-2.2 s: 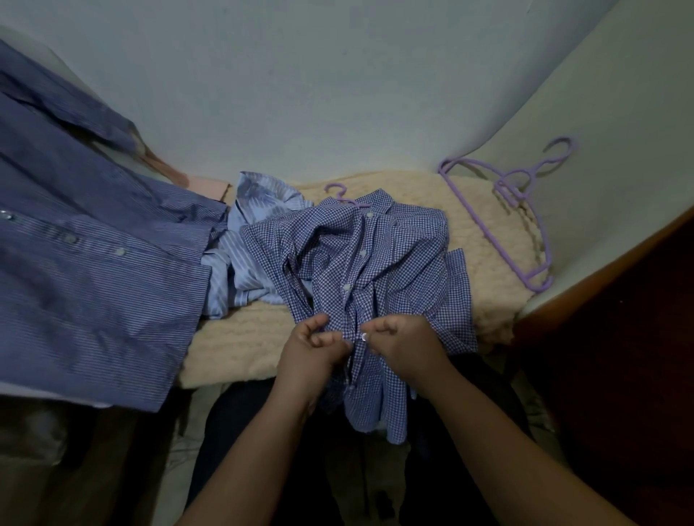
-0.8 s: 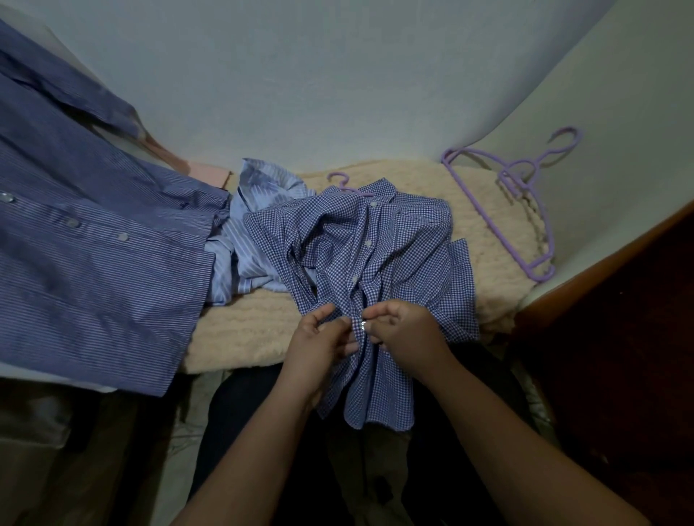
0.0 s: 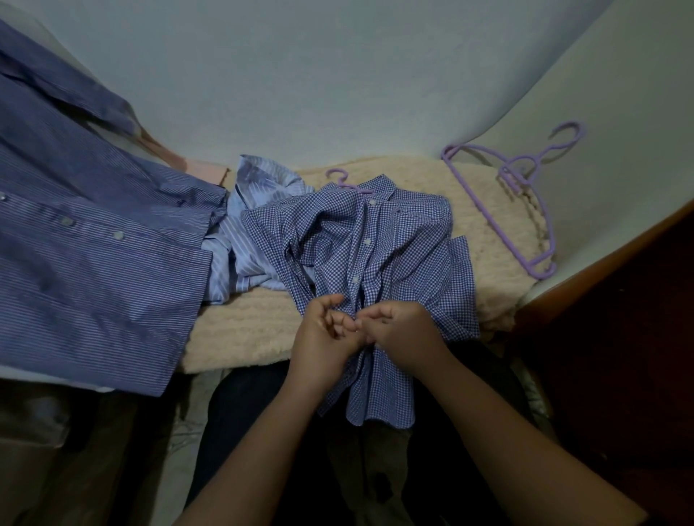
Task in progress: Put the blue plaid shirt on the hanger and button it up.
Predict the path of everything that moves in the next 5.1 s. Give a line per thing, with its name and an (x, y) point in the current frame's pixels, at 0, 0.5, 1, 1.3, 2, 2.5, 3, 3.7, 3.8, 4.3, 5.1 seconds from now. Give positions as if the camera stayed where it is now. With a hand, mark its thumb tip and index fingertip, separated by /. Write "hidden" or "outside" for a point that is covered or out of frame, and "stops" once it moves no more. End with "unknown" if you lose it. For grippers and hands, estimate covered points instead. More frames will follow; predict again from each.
blue plaid shirt: (369, 273) (369, 273) (368, 272) (367, 267) (364, 259) stops
left hand: (367, 330)/(348, 296) (356, 318)/(344, 298) (365, 326)/(346, 292) (350, 295)/(346, 282) (344, 287)/(345, 272) (347, 289)/(351, 271) (362, 294)/(351, 273) (360, 294)/(355, 272) (359, 295)/(355, 273) (363, 298)/(353, 275) (362, 298)/(347, 277)
right hand: (359, 320)/(355, 320) (366, 318)/(369, 314) (369, 315)/(373, 306) (365, 294)/(373, 284) (357, 298)/(373, 282) (385, 295)/(382, 282) (380, 292)/(383, 283) (374, 297)/(375, 283) (376, 294)/(378, 283) (371, 300)/(371, 288) (360, 304)/(359, 283)

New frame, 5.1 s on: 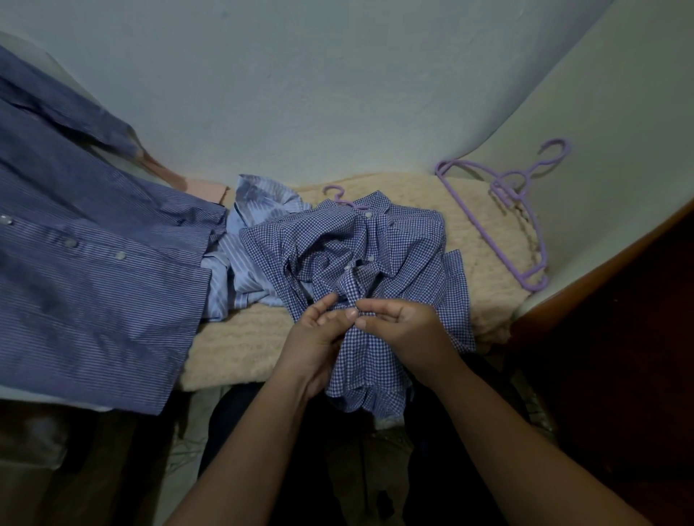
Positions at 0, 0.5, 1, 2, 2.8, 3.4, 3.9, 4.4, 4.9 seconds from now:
blue plaid shirt: (363, 278) (363, 279) (362, 280) (361, 295) (358, 316) (362, 282) (400, 149) (412, 60) (395, 47)
purple plastic hanger: (339, 201) (339, 201) (339, 201) (339, 201) (345, 211) (353, 138) outside hidden hidden
left hand: (356, 314)/(342, 293) (356, 313)/(352, 300) (360, 318)/(351, 300) (342, 262)/(337, 252) (341, 197)/(321, 195) (337, 134)/(326, 106) outside unknown
right hand: (355, 320)/(354, 300) (362, 319)/(354, 298) (367, 312)/(359, 299) (360, 269)/(359, 255) (365, 201)/(365, 198) (359, 131)/(355, 137) outside unknown

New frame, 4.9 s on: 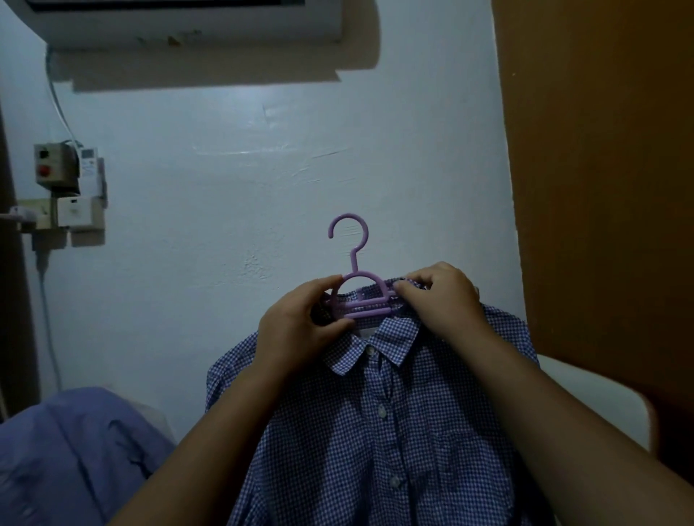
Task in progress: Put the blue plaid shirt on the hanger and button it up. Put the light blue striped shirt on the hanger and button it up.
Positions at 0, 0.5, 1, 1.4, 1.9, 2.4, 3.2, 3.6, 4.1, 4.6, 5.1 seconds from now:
blue plaid shirt: (380, 445) (360, 436) (329, 438) (257, 442) (76, 464) outside (209, 523) stops
purple plastic hanger: (359, 297) (326, 288) (307, 269) (256, 274) (91, 300) outside hidden hidden hidden hidden hidden
left hand: (352, 322)/(341, 275) (318, 308)/(305, 262) (251, 350)/(237, 272) (173, 366)/(160, 289) (32, 381)/outside outside (152, 495)/(142, 467) outside/(254, 516) outside outside outside
right hand: (395, 277)/(396, 284) (409, 280)/(399, 275) (389, 265)/(378, 263) (338, 271)/(331, 265) (156, 359)/(184, 331) outside/(38, 404) (161, 507)/(182, 474) outside outside outside outside

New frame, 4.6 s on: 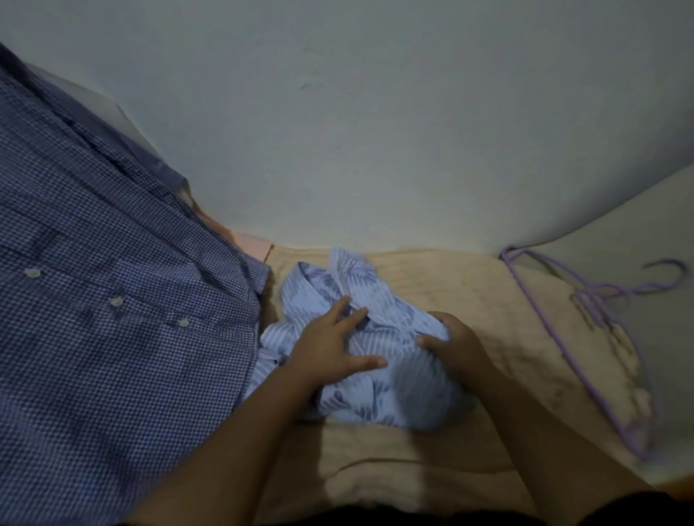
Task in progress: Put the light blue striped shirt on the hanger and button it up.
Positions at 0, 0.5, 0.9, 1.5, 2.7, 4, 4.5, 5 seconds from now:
light blue striped shirt: (369, 347) (429, 355) (422, 350) (424, 351) (424, 357) (368, 415) (375, 402) (405, 328)
left hand: (385, 361)/(366, 304) (413, 420)/(402, 333) (386, 336)/(370, 303) (401, 345)/(387, 345) (420, 274)/(420, 281) (404, 315)/(398, 307) (346, 354)/(352, 318) (281, 232)/(284, 215)
right hand: (412, 340)/(419, 318) (468, 361)/(486, 329) (494, 305)/(496, 311) (454, 325)/(460, 314) (426, 278)/(426, 248) (377, 365)/(371, 364) (431, 389)/(436, 380) (567, 243)/(571, 221)

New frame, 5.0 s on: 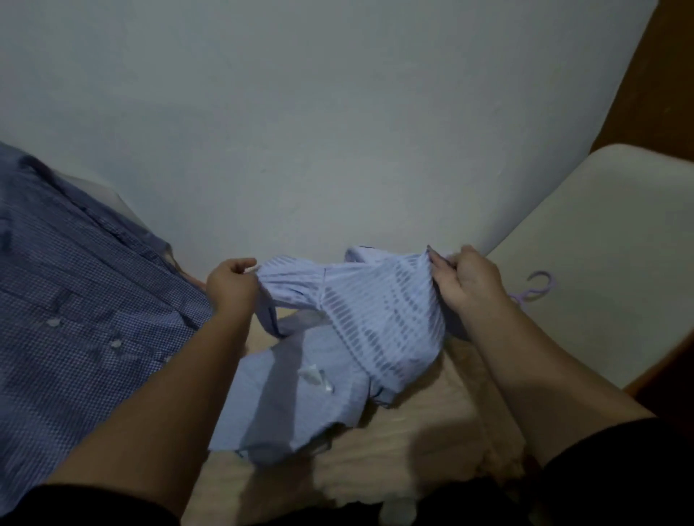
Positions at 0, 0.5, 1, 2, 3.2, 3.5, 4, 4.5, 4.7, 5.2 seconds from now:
light blue striped shirt: (347, 336) (358, 363) (333, 373) (334, 367) (522, 342) (540, 339) (653, 330) hidden hidden (378, 320)
left hand: (250, 275)/(252, 263) (377, 396)/(362, 409) (364, 336)/(335, 277) (319, 329)/(321, 291) (420, 248)/(384, 203) (362, 215)/(327, 191) (297, 180)/(334, 159) unknown
right hand: (446, 263)/(445, 248) (408, 365)/(407, 354) (365, 286)/(355, 284) (383, 322)/(388, 328) (656, 22)/(570, 7) outside/(650, 20) outside outside unknown

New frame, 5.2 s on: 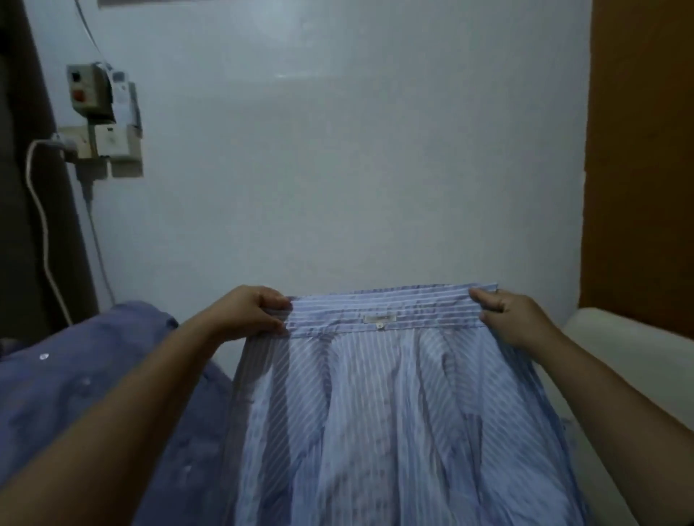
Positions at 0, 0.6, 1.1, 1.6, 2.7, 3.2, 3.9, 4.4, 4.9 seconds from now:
light blue striped shirt: (390, 423) outside outside outside outside outside outside outside outside
purple plastic hanger: (563, 489) (563, 489) (563, 489) (554, 494) (440, 505) (410, 493) (392, 525) outside (369, 490)
left hand: (286, 330)/(290, 305) (314, 472)/(316, 465) (400, 495)/(382, 481) outside/(417, 506) (315, 492)/(316, 495) (345, 437)/(345, 431) outside/(354, 484) outside/(364, 492) (367, 522)/(345, 481)
right hand: (480, 316)/(474, 291) (446, 473)/(444, 448) (492, 483)/(498, 484) (529, 522)/(561, 494) outside/(454, 468) outside/(425, 457) outside/(417, 476) (463, 517)/(457, 507) (457, 475)/(445, 466)

